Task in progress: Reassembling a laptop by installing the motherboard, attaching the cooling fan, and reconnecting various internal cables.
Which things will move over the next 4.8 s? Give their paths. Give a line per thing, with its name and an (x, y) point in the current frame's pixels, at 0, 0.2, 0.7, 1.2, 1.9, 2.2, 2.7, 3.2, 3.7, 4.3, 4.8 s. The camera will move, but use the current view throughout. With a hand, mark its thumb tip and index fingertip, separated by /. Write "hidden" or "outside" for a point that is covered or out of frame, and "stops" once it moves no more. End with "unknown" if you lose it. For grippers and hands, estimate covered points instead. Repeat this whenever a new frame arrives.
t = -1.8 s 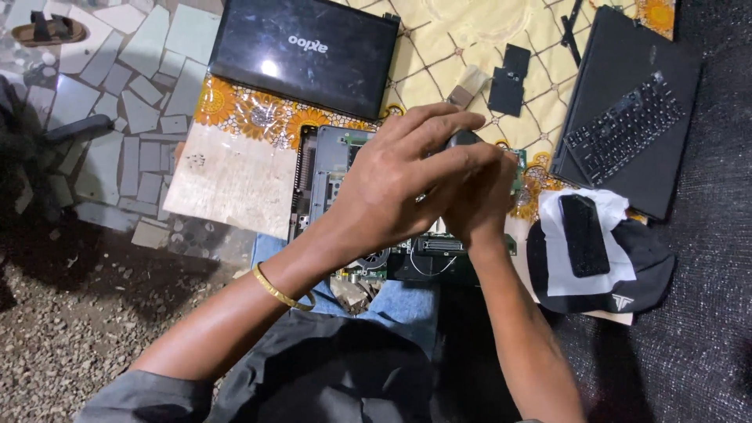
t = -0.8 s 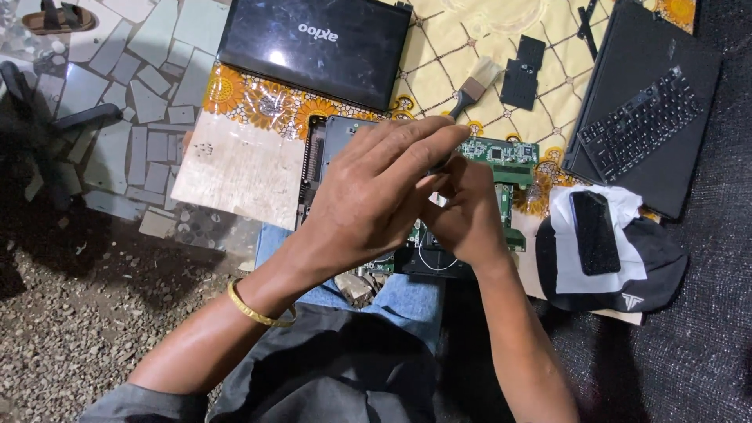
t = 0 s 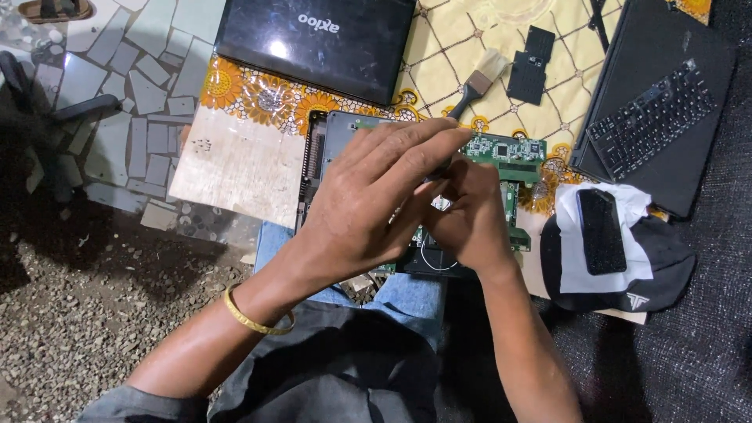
blue and black screwdriver: (437, 175) (431, 177) (415, 174) (401, 172) hidden hidden hidden hidden (422, 184) (422, 169) (422, 158)
left hand: (438, 182)/(462, 130) (434, 183)/(453, 143) (422, 193)/(439, 160) (439, 205)/(444, 166) (420, 202)/(437, 164) (416, 194)/(429, 164) (402, 203)/(433, 158) (423, 197)/(444, 172) (431, 219)/(456, 198) (417, 180)/(417, 166) (445, 186)/(455, 156)
right hand: (410, 199)/(426, 196) (406, 194)/(413, 184) (394, 225)/(407, 153) (407, 213)/(409, 181) (388, 209)/(388, 185) (387, 212)/(397, 181) (391, 221)/(391, 195) (391, 200)/(394, 176) (378, 191)/(415, 174) (382, 198)/(392, 169) (411, 203)/(427, 191)

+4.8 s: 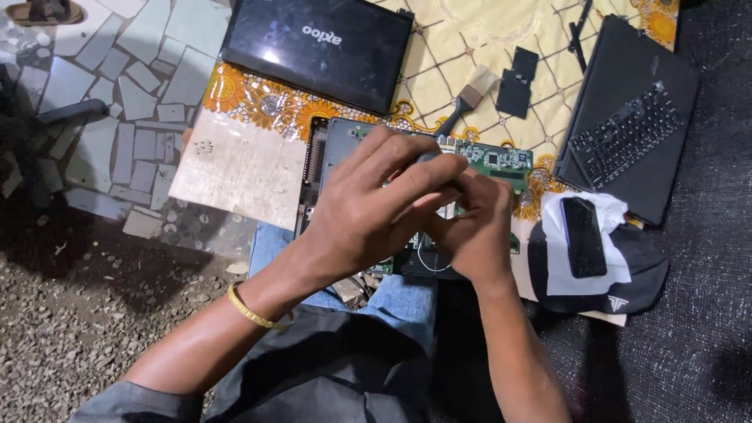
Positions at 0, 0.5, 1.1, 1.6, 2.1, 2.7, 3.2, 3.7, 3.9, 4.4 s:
blue and black screwdriver: (425, 162) (447, 162) (458, 196) hidden hidden hidden (428, 197) (430, 195) (456, 207) hidden
left hand: (448, 189)/(460, 161) (468, 189)/(482, 163) (463, 207)/(485, 165) (474, 229)/(494, 201) (486, 204)/(510, 189) (461, 203)/(484, 154) (452, 193)/(463, 150) (466, 198)/(482, 156) (477, 217)/(493, 167) (481, 208)/(501, 181)
right hand: (412, 206)/(428, 195) (427, 203)/(444, 192) (428, 210)/(437, 185) (420, 225)/(434, 177) (428, 208)/(441, 161) (443, 208)/(433, 187) (411, 215)/(416, 180) (423, 228)/(429, 182) (428, 197)/(437, 179) (439, 192)/(443, 186)

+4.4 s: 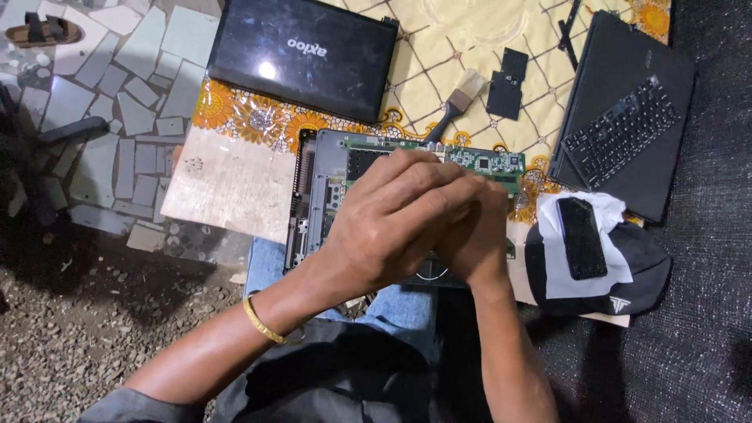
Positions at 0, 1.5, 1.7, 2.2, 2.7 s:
left hand: (463, 214)/(481, 186) (487, 228)/(507, 192) (490, 228)/(518, 202) (504, 238)/(522, 207) (504, 243)/(536, 222)
right hand: (427, 197)/(431, 191) (448, 230)/(458, 211) (451, 231)/(461, 213) (461, 244)/(471, 205) (466, 234)/(482, 228)

